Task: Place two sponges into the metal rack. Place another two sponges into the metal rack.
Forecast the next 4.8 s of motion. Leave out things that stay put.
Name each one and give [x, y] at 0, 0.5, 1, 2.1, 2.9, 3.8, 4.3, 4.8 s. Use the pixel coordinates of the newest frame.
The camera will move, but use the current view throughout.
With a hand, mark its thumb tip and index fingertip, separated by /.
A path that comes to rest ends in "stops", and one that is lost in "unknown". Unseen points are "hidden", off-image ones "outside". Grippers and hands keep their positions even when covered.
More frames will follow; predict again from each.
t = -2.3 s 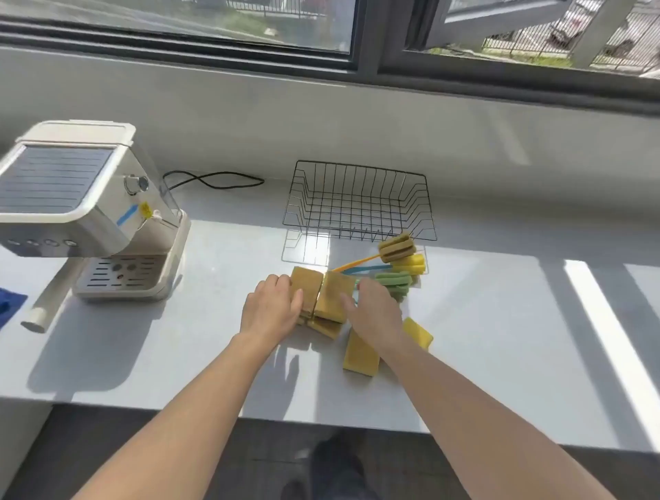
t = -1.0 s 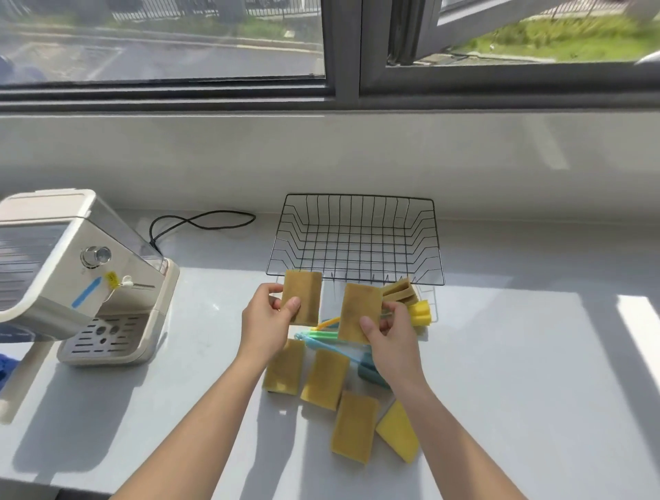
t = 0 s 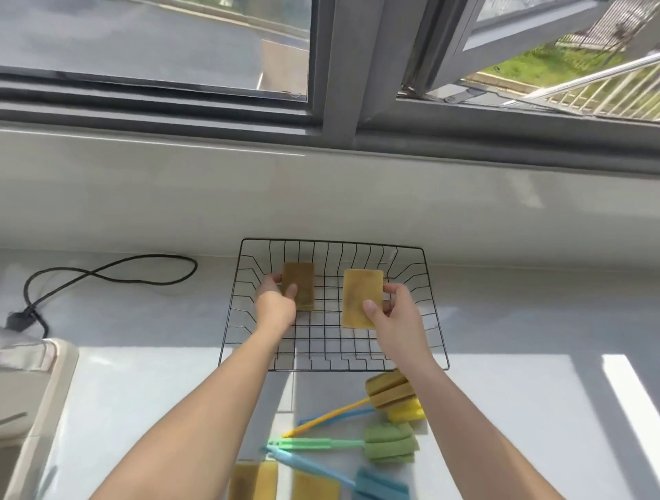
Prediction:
dark yellow sponge: [298, 285] [277, 286] stops
yellow sponge: [362, 298] [331, 289] [311, 286] [305, 279] stops
yellow sponge: [254, 481] [254, 481] [254, 481] [256, 482] [245, 492] [323, 348] [351, 284] [348, 289]
yellow sponge: [316, 487] [316, 487] [316, 487] [316, 487] [298, 498] [400, 366] [421, 311] [384, 292]
left hand: [292, 286]/[280, 280] [269, 323]/[247, 296] [270, 333]/[242, 302] outside/[221, 479] outside [320, 354]/[306, 347] [351, 280]/[334, 274] [332, 294]/[336, 276]
right hand: [368, 300]/[377, 286] [335, 288]/[346, 278] [316, 284]/[326, 277] [332, 499]/[343, 477] outside [416, 369]/[428, 368] [432, 304]/[442, 304] [394, 282]/[404, 280]

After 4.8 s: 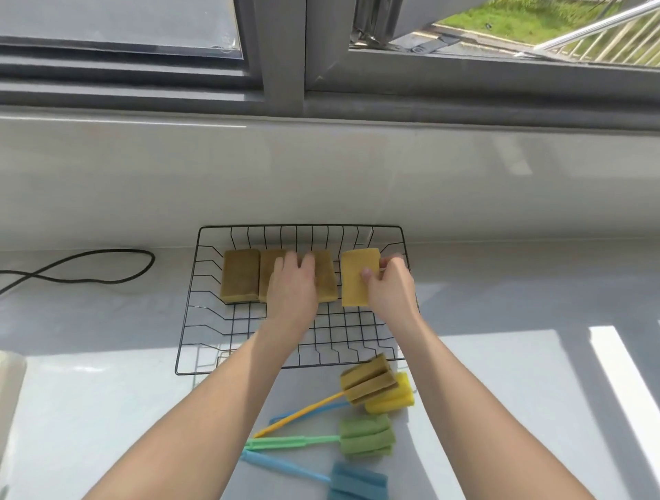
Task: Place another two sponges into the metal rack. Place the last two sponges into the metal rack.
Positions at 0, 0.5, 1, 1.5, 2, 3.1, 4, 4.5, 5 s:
yellow sponge: [322, 275] [316, 276] [315, 273] [312, 286] stops
yellow sponge: [360, 276] [347, 270] [345, 271] [349, 267] stops
yellow sponge: outside outside outside outside outside outside [279, 439] [244, 288] [239, 263]
bright yellow sponge: outside outside outside outside outside outside [426, 492] [352, 317] [296, 265]
left hand: [304, 282]/[307, 262] [315, 285]/[310, 258] [320, 292]/[308, 256] [308, 311]/[290, 269] outside/[284, 473] outside [270, 450]/[250, 434] [235, 283]/[220, 278] [229, 253]/[215, 245]
right hand: [369, 266]/[380, 263] [361, 274]/[364, 258] [340, 284]/[360, 256] [344, 307]/[364, 282] outside/[404, 467] outside [431, 498]/[460, 479] [356, 322]/[378, 296] [298, 261]/[319, 241]

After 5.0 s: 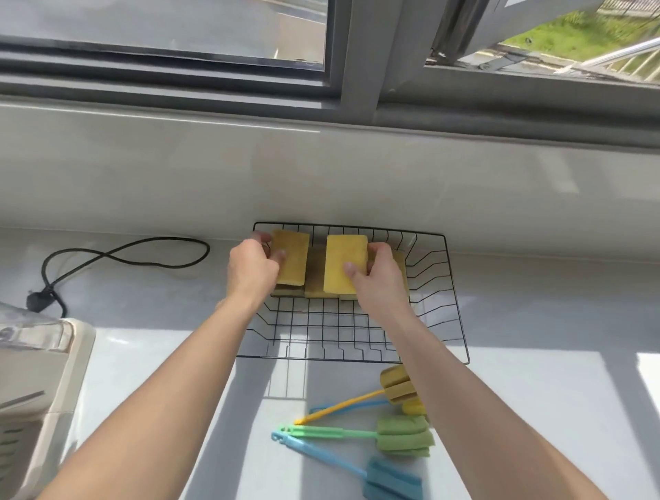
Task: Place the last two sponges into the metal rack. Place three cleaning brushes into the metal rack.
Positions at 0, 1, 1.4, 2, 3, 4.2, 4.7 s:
bright yellow sponge: [345, 264] [322, 260] stops
blue sponge brush: [367, 475] [367, 475] [367, 475] [367, 475] [367, 478] [353, 449] [365, 400]
brown brush with orange handle: [384, 390] [384, 390] [384, 390] [384, 390] [387, 391] [405, 396] [415, 327]
left hand: [282, 248]/[268, 240] [287, 266]/[273, 249] [302, 340]/[292, 318] outside/[393, 475] [376, 484]/[381, 471] [356, 446]/[365, 437] [371, 394]/[384, 386]
right hand: [349, 260]/[368, 243] [329, 256]/[337, 251] [374, 308]/[375, 298] [454, 469]/[455, 456] [418, 420]/[411, 377] [440, 401]/[441, 403] [453, 331]/[458, 332]

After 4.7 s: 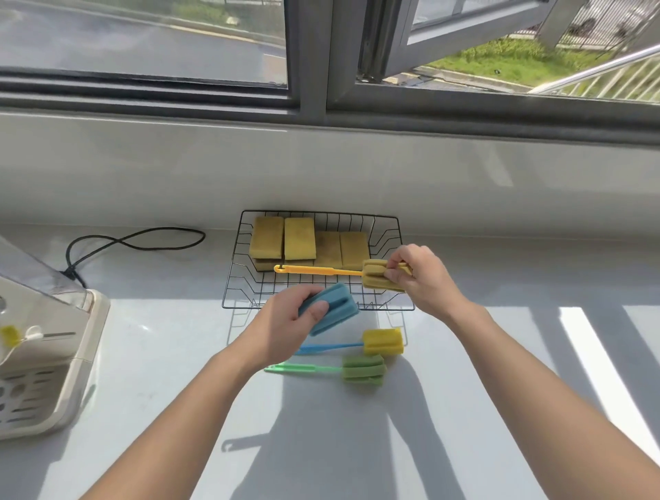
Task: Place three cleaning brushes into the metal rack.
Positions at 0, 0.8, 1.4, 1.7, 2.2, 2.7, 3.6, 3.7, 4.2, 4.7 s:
blue sponge brush: [320, 310] [335, 288] [359, 291] [363, 293] [352, 295] stops
green sponge brush: [343, 369] [343, 369] [343, 369] [343, 369] [343, 369] [343, 369] [341, 370] [337, 370] [333, 363] [334, 339]
yellow brush with blue handle: [364, 343] [364, 343] [364, 343] [364, 343] [364, 343] [364, 343] [362, 339] [361, 336] [365, 345] [362, 314]
left hand: [322, 300]/[332, 297] [340, 280]/[343, 273] [371, 287]/[372, 277] [375, 290]/[375, 277] [364, 289]/[357, 265] [364, 296]/[354, 277] [358, 377]/[353, 362] [354, 375]/[350, 364] [350, 358]/[349, 354] [350, 337]/[352, 326]
right hand: [389, 270]/[392, 270] [369, 276]/[376, 271] [369, 269]/[374, 266] [370, 268]/[375, 267] [375, 286]/[375, 266] [381, 287]/[385, 270] [385, 345]/[388, 326] [383, 346]/[385, 326] [381, 348]/[380, 338] [387, 311]/[385, 305]

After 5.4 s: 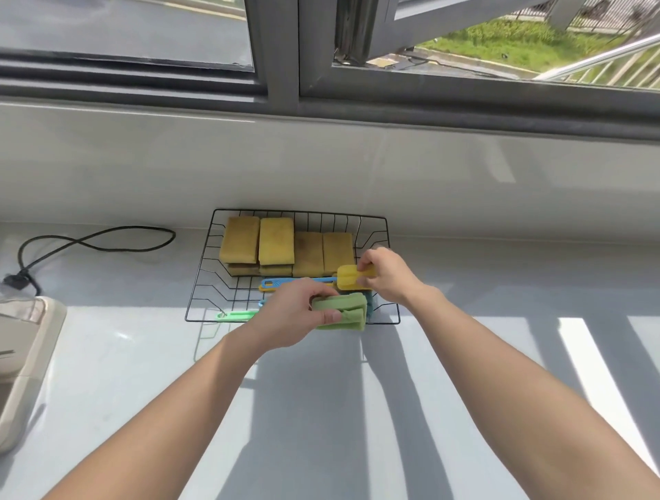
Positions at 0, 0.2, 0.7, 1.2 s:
green sponge brush: [320, 312] [330, 299] [349, 301] [345, 303]
left hand: [340, 313]/[341, 297] [347, 296]/[344, 278] [363, 303]/[358, 283] [357, 297]/[348, 263]
right hand: [360, 282]/[361, 271] [361, 282]/[363, 275] [361, 277]/[359, 271] [364, 300]/[361, 276]

